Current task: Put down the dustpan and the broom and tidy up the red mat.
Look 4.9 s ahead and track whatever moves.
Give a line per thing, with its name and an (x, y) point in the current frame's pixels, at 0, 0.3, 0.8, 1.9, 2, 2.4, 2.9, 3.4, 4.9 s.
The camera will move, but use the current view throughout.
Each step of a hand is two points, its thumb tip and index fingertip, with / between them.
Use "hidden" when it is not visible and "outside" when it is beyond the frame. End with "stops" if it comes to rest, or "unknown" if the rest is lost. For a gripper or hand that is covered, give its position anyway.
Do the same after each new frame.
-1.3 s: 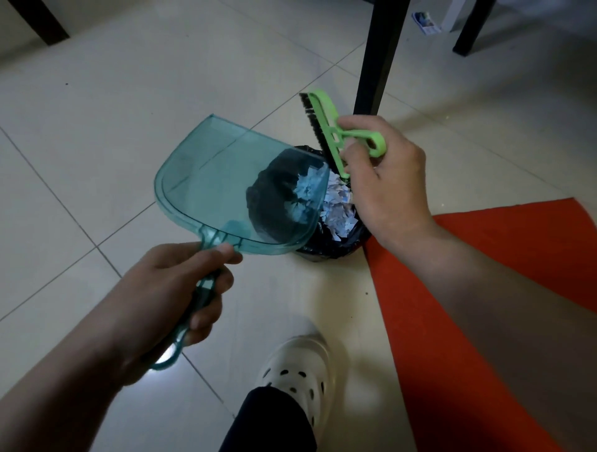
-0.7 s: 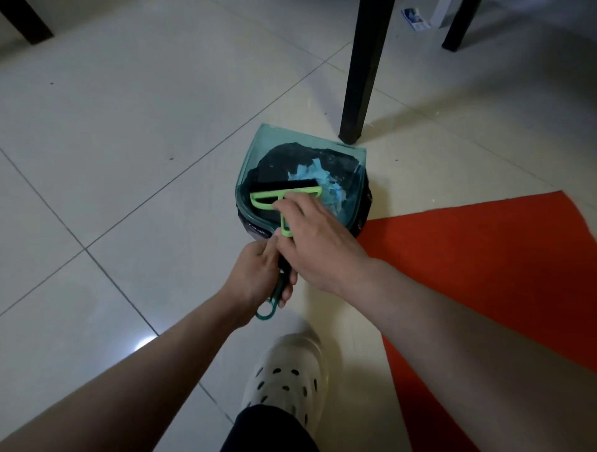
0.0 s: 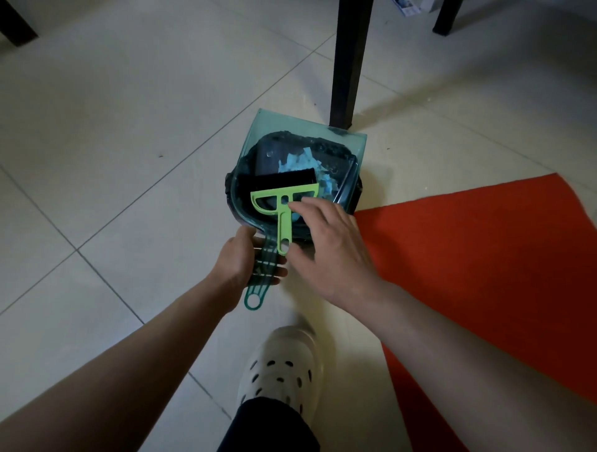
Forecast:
translucent teal dustpan: (293, 180) (308, 184) stops
red floor mat: (499, 284) (499, 284) (499, 284) outside outside outside outside outside outside
left hand: (253, 230)/(280, 250) (235, 225)/(231, 218) (409, 386)/(461, 348) (469, 434)/(489, 369) (471, 431)/(493, 370) (454, 410)/(474, 358) (474, 406)/(494, 356) (494, 411)/(510, 358) outside
right hand: (288, 239)/(289, 197) (325, 255)/(327, 217) (465, 443)/(496, 396) outside/(542, 395) outside/(549, 393) outside/(549, 429) outside/(575, 417) outside/(596, 414) outside

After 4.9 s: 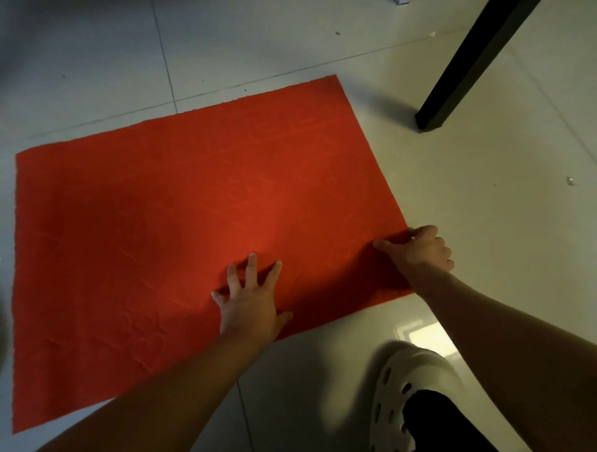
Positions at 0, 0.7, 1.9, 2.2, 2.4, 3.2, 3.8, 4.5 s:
red floor mat: (196, 231) (174, 247) (222, 222) (223, 216) (206, 222) (213, 226) (203, 221) (201, 222)
left hand: (292, 309)/(278, 257) (292, 308)/(278, 257) (58, 350)/(16, 362) (61, 363)/(21, 390) (49, 366)/(26, 377) (123, 336)/(123, 304) (174, 345)/(142, 286) (172, 348)/(141, 284)
right hand: (374, 239)/(414, 238) (303, 261)/(295, 240) (160, 325)/(135, 298) (152, 333)/(115, 303) (149, 332)/(111, 301) (164, 339)/(123, 310) (210, 313)/(207, 264) (212, 306)/(216, 253)

